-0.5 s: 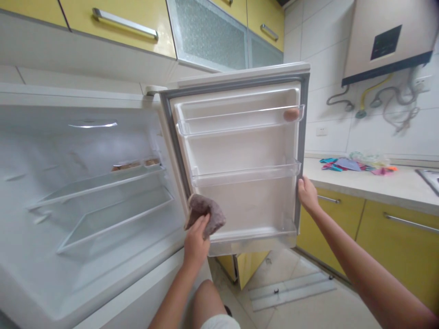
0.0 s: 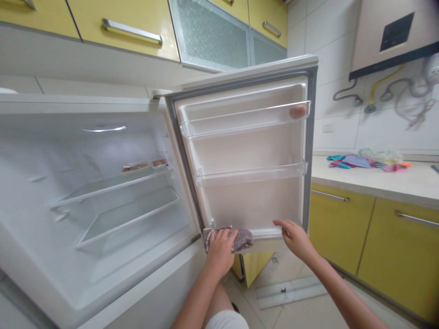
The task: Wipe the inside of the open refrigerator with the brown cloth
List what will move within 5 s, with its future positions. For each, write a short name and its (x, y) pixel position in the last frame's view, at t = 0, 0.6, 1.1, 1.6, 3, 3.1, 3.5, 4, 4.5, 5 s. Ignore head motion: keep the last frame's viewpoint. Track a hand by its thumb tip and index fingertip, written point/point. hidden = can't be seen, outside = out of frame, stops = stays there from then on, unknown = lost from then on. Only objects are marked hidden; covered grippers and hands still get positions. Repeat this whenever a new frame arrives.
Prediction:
brown patterned cloth: (228, 239) (250, 239) (247, 243) (238, 246) (258, 242) (249, 241) (237, 242) (261, 243) (288, 239) (255, 239)
left hand: (230, 251)/(238, 231) (264, 250)/(264, 233) (244, 259)/(239, 234) (215, 259)/(223, 241) (212, 266)/(215, 239) (211, 266)/(215, 239) (212, 268)/(212, 238) (208, 269)/(214, 240) (210, 269)/(214, 240) (212, 265)/(218, 236)
right hand: (283, 230)/(273, 224) (271, 230)/(264, 229) (268, 236)/(262, 234) (246, 243)/(245, 236) (250, 252)/(250, 241) (240, 253)/(241, 241) (223, 254)/(223, 241) (249, 251)/(249, 242) (274, 249)/(275, 238) (241, 247)/(244, 239)

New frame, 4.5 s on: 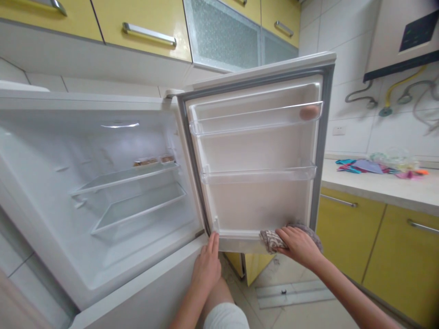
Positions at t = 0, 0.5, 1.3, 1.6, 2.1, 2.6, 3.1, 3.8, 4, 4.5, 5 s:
brown patterned cloth: (291, 239) (258, 237) (272, 241) (284, 241) (259, 238) (239, 238) (270, 238) (260, 233) (236, 219) (244, 238) (270, 242)
right hand: (277, 248)/(278, 238) (244, 244)/(247, 236) (258, 248)/(258, 235) (270, 246)/(268, 235) (243, 244)/(245, 237) (223, 244)/(224, 234) (256, 246)/(253, 232) (258, 231)/(261, 231) (237, 218)/(235, 213) (251, 242)/(244, 240) (277, 242)/(267, 243)

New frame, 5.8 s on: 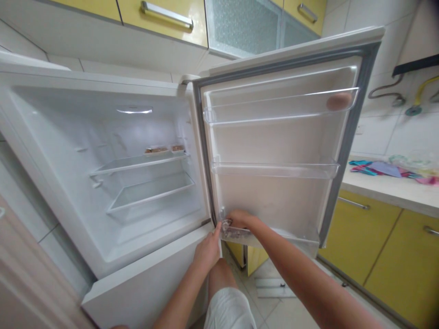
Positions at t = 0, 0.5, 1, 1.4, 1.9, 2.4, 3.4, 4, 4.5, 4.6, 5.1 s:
brown patterned cloth: (233, 228) (231, 214) (234, 226) (240, 231) (283, 236) (270, 233) (287, 237) (257, 223) (245, 221) (242, 221) (274, 211)
right hand: (229, 229)/(228, 226) (231, 210)/(232, 207) (228, 223)/(226, 223) (233, 225)/(236, 229) (279, 235)/(276, 235) (271, 232)/(266, 230) (284, 237)/(277, 233) (263, 222)/(260, 219) unknown

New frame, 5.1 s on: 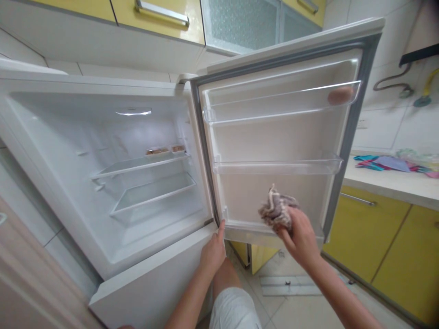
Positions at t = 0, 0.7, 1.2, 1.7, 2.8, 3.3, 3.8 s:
brown patterned cloth: (277, 210) (285, 235) (313, 226) (321, 246) (301, 242) (247, 242) (306, 246)
right hand: (278, 225)/(279, 208) (277, 239)/(271, 225) (313, 235)/(321, 228) (318, 247)/(328, 251) (311, 239)/(306, 230) (257, 234)/(247, 229) (323, 246)/(306, 229)

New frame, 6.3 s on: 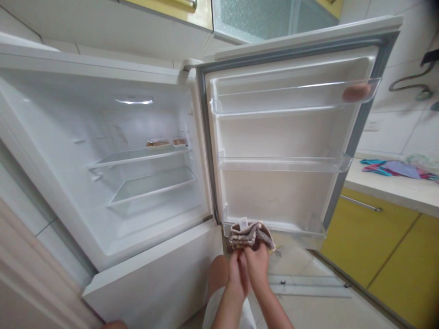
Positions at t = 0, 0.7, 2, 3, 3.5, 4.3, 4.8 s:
brown patterned cloth: (251, 237) (221, 215) (309, 202) (299, 215) (295, 221) (239, 191) (210, 191)
right hand: (245, 242)/(247, 233) (307, 233)/(305, 224) (303, 253)/(300, 243) (308, 258)/(300, 243) (307, 258)/(300, 245) (305, 251)/(300, 240) (334, 240)/(331, 226)

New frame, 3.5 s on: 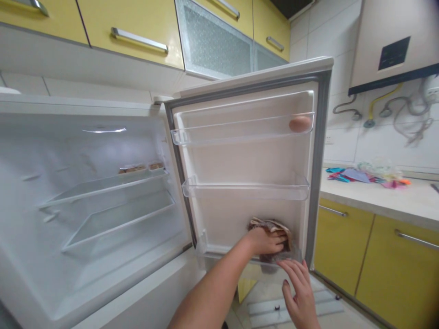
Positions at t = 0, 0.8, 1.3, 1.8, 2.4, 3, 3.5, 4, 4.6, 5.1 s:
brown patterned cloth: (273, 240) (216, 216) (182, 222) (196, 196) (200, 193) (288, 193) (226, 193) (226, 199) (226, 206) (308, 226)
left hand: (278, 249)/(279, 248) (212, 222)/(222, 210) (187, 215)/(194, 207) (195, 196)/(187, 185) (217, 210)/(215, 185) (300, 218)/(324, 202) (236, 206)/(241, 192) unknown
right hand: (286, 281)/(278, 267) (284, 272)/(278, 261) (304, 257)/(301, 243) (308, 191)/(303, 177) (308, 192)/(304, 178) (328, 193)/(310, 188) (315, 191)/(303, 183) (315, 195)/(304, 186) (319, 200)/(305, 188) (321, 201)/(307, 189)

